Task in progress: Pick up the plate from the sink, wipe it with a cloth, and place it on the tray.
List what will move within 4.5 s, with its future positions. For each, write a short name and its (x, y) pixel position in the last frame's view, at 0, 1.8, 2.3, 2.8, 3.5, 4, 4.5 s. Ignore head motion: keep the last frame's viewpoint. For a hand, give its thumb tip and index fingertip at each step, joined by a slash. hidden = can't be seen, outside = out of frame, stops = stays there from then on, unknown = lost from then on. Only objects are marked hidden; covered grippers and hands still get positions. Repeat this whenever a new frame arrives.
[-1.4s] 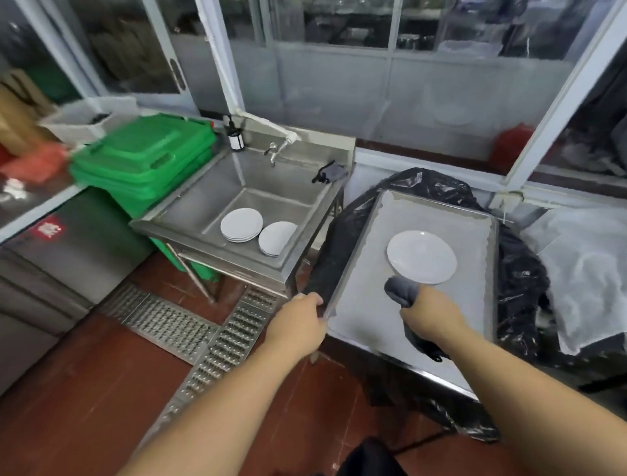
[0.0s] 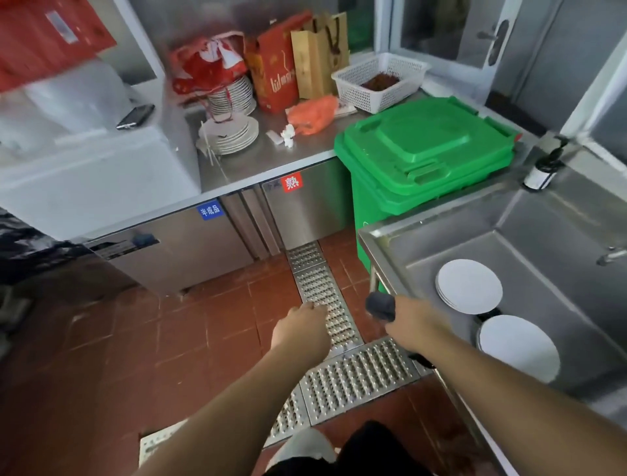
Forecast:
white round plate: (469, 286) (469, 286) (469, 286) (466, 289) (469, 279) (469, 256) (531, 245)
dark gray cloth: (388, 312) (495, 321) (475, 317) (480, 321) (481, 327) (495, 295) (576, 241)
left hand: (313, 330)/(324, 310) (442, 265)/(445, 265) (441, 269)/(439, 273) (438, 273)/(435, 274) (447, 267)/(449, 265) (456, 248)/(460, 246) (505, 235)/(531, 225)
right hand: (392, 322)/(391, 310) (496, 324)/(492, 320) (478, 320)/(471, 321) (482, 324)/(478, 321) (485, 328)/(484, 327) (503, 293)/(508, 296) (576, 242)/(589, 230)

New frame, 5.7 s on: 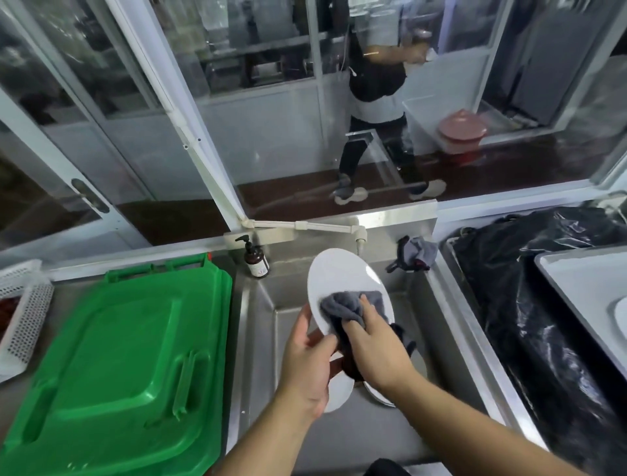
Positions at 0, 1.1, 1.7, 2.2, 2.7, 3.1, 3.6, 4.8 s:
white round plate: (347, 292) (338, 289) (343, 307) (336, 296) (338, 316) (342, 311) (336, 314) (344, 308)
dark gray cloth: (353, 319) (392, 295) (390, 294) (383, 319) (386, 304) (389, 316) (386, 316) (394, 311)
left hand: (342, 335)/(334, 296) (328, 334)/(318, 291) (309, 299)/(316, 302) (318, 318)/(323, 309) (301, 292)/(304, 301) (303, 311)/(313, 312) (302, 310)/(303, 305) (305, 309)/(310, 295)
right hand: (348, 320)/(334, 300) (382, 276)/(381, 279) (384, 276)/(385, 280) (378, 298)/(377, 302) (377, 285)/(377, 286) (387, 295)/(385, 300) (376, 297)/(378, 298) (384, 295)/(382, 296)

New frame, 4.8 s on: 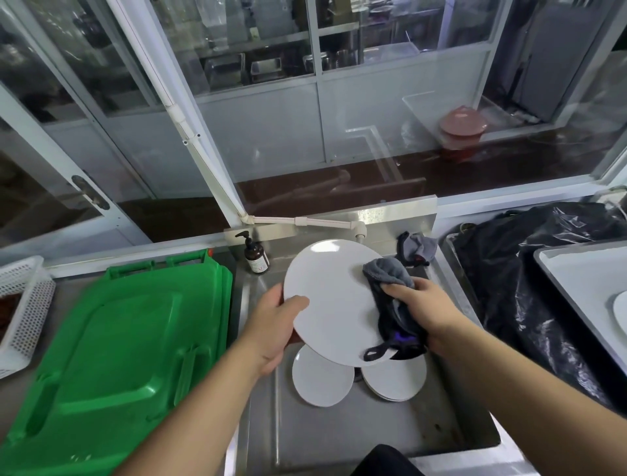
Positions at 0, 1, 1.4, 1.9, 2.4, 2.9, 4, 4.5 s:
white round plate: (343, 302) (340, 308) (348, 305) (347, 308) (353, 306) (377, 329) (373, 326) (351, 312)
dark gray cloth: (393, 304) (395, 317) (387, 326) (398, 324) (389, 315) (360, 325) (351, 295) (370, 302)
left hand: (304, 303)/(310, 288) (298, 299)/(305, 289) (312, 311)/(322, 311) (307, 297)/(311, 282) (329, 313)/(326, 286) (346, 329)/(347, 298) (353, 331)/(343, 290) (367, 346)/(355, 286)
right hand: (383, 289)/(381, 290) (383, 300)/(380, 301) (382, 303)/(385, 313) (386, 310)/(384, 310) (393, 298)/(394, 295) (357, 325)/(336, 286) (350, 286)/(337, 251) (339, 280)/(346, 294)

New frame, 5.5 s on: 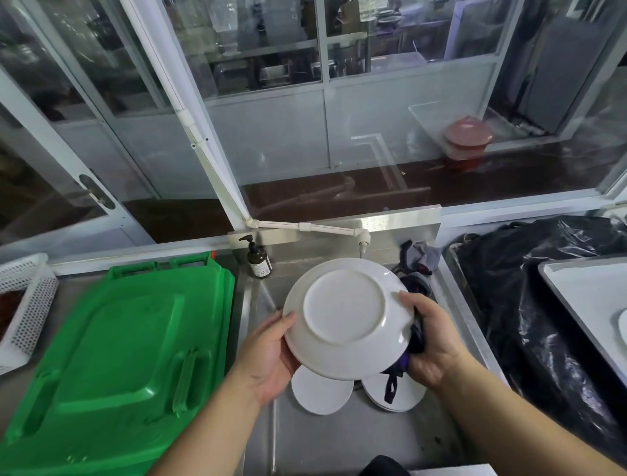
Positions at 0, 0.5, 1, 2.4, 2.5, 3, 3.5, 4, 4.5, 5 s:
white round plate: (348, 318) (322, 321) (337, 334) (341, 308) (339, 314) (346, 330) (349, 322) (351, 314) (352, 328) (346, 319)
dark gray cloth: (413, 329) (407, 324) (403, 328) (392, 328) (396, 328) (401, 320) (408, 333) (410, 316) (411, 327) (399, 331)
left hand: (298, 318)/(308, 308) (274, 316)/(283, 304) (295, 317)/(304, 309) (316, 310)/(320, 297) (316, 309)/(315, 299) (294, 292)/(301, 291) (310, 306)/(316, 303) (320, 296)/(323, 293) (316, 306)/(326, 304) (308, 299)/(316, 296)
right hand: (393, 294)/(374, 293) (416, 300)/(395, 301) (381, 314)/(373, 318) (389, 299)/(372, 306) (389, 299)/(374, 305) (389, 296)/(374, 305) (397, 306)/(381, 314) (400, 289)/(384, 297) (400, 300)/(385, 311) (392, 304)/(374, 313)

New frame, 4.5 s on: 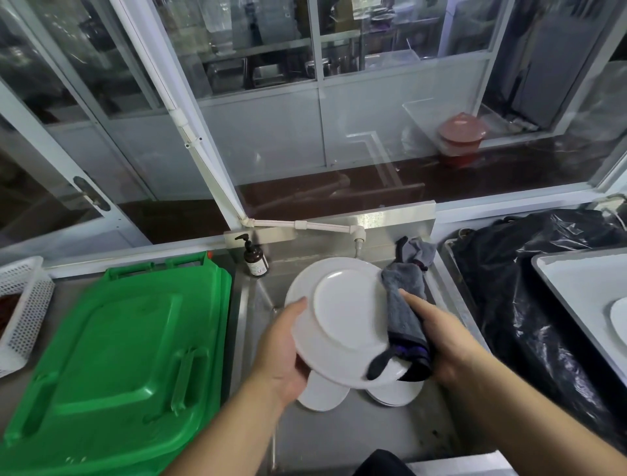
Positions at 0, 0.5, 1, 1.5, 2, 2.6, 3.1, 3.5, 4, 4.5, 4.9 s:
white round plate: (347, 322) (341, 313) (348, 337) (344, 322) (354, 310) (371, 323) (360, 301) (384, 339) (366, 305) (369, 304) (393, 333)
dark gray cloth: (405, 320) (394, 325) (409, 322) (397, 339) (401, 336) (378, 293) (373, 335) (363, 302) (382, 290) (406, 339) (439, 387)
left hand: (310, 301)/(321, 299) (303, 295)/(310, 291) (304, 302)/(317, 302) (312, 315)/(319, 304) (340, 327)/(351, 313) (366, 337)/(374, 317) (355, 326)/(365, 310) (371, 344)/(380, 330) (377, 336)/(380, 327) (371, 369)/(387, 353) (354, 343)/(349, 321)
right hand: (394, 294)/(379, 305) (386, 298)/(369, 307) (395, 296)/(381, 307) (392, 307)/(377, 319) (410, 315)/(406, 310) (371, 272)/(364, 250) (373, 321)/(377, 285) (360, 290)/(346, 254) (385, 262)/(379, 270) (389, 305)/(390, 308) (432, 348)/(433, 344)

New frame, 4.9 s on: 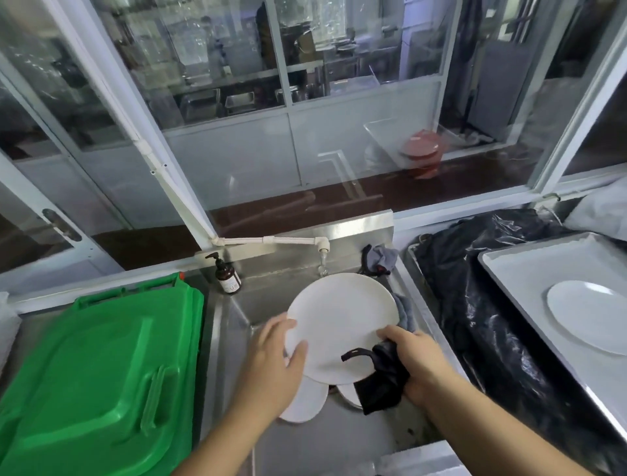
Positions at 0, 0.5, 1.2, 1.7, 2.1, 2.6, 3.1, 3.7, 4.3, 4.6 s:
white round plate: (342, 327) (395, 427) outside hidden hidden outside outside outside outside (619, 313)
dark gray cloth: (384, 371) outside hidden hidden hidden hidden outside outside outside outside
left hand: (305, 339)/(302, 320) (349, 387)/(359, 388) outside unknown
right hand: (377, 337)/(377, 334) outside/(446, 471) unknown

